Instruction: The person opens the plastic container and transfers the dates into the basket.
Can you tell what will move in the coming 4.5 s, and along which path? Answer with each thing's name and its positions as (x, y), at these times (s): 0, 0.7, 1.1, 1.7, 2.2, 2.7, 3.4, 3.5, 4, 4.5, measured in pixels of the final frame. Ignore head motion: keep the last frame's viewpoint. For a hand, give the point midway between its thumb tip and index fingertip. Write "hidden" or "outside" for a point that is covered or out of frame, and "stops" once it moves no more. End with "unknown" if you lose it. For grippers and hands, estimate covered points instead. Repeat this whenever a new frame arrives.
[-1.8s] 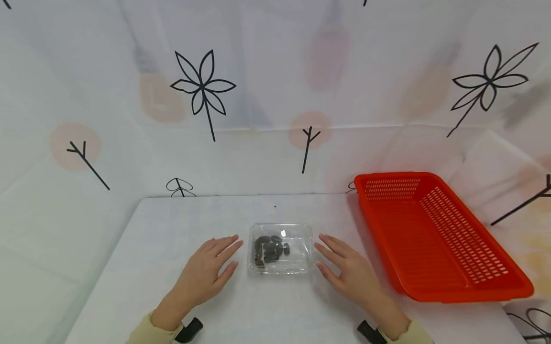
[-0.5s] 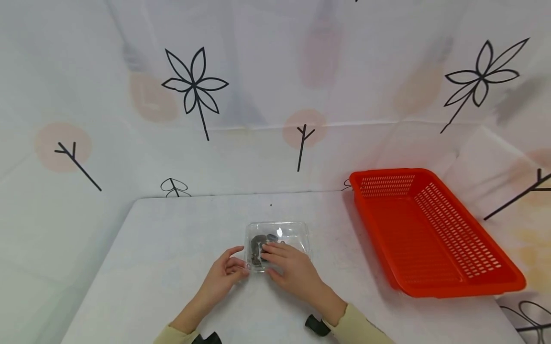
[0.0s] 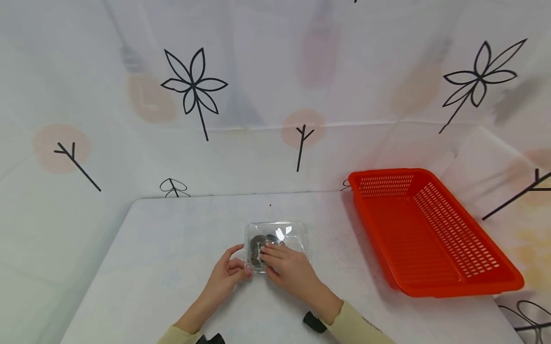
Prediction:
right hand: (270, 262) (266, 264) (265, 261) (266, 254) (269, 254) (291, 252) (301, 254) (301, 254) (304, 252) (303, 248)

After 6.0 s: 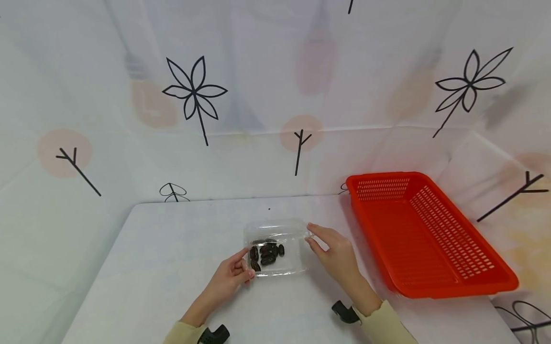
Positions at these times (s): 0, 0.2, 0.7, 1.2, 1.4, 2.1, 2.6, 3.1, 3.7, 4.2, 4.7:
right hand: (315, 234) (317, 229) (322, 230) (317, 232) (315, 233) (296, 228) (281, 235) (276, 244) (276, 251) (272, 254) (270, 258)

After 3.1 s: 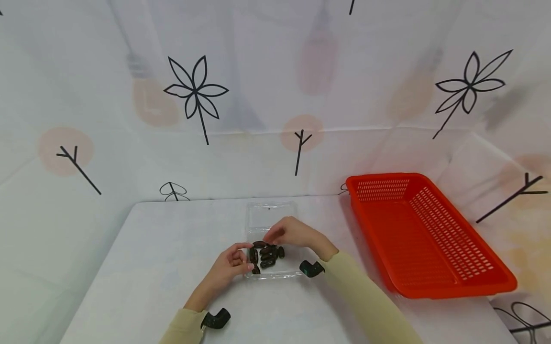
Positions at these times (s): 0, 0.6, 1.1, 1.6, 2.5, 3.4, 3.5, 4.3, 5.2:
dark brown date: (266, 251) (266, 251) (263, 253) (262, 256) hidden (263, 248) (264, 244) (293, 223) (368, 202)
right hand: (276, 244) (275, 250) (272, 253) (270, 258) (275, 264) (271, 250) (271, 247) (298, 224) (374, 202)

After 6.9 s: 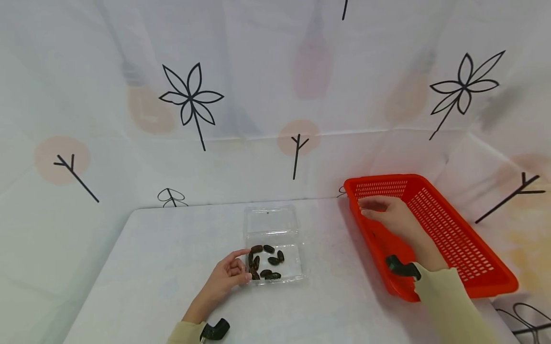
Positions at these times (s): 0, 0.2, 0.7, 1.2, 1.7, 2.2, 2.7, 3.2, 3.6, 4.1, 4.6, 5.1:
dark brown date: (269, 248) (269, 248) (269, 248) (269, 248) (269, 248) (268, 259) (267, 264) (269, 266) (271, 264) (272, 256) (286, 244) (316, 225)
right hand: (369, 208) (353, 213) (309, 231) (285, 243) (276, 251) (277, 260) (275, 266) (276, 267) (275, 263) (277, 255) (290, 244) (321, 227)

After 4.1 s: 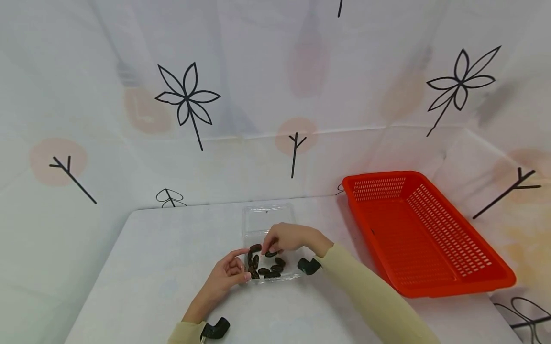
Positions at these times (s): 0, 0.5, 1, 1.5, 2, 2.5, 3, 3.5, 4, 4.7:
dark brown date: (271, 254) (285, 243) (314, 223) (370, 216) (390, 231) (385, 248) stops
right hand: (276, 253) (288, 242) (319, 225) (376, 216) (398, 223) (397, 220) (376, 218) (345, 223) (311, 231) (285, 247)

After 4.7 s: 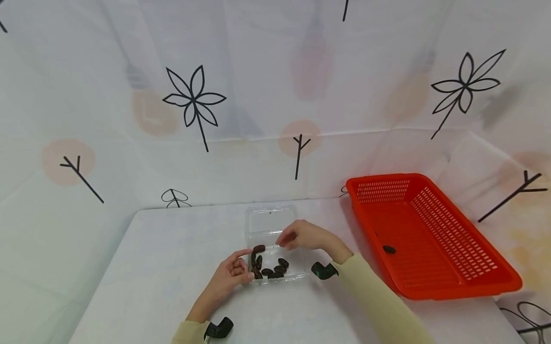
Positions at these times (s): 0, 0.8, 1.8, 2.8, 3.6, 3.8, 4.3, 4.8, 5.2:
dark brown date: (283, 263) (283, 261) (288, 260) (286, 248) (319, 213) (339, 207) (384, 207) (398, 221) (382, 242)
right hand: (289, 248) (285, 262) (292, 262) (291, 249) (329, 214) (347, 208) (391, 212) (405, 225) (406, 229)

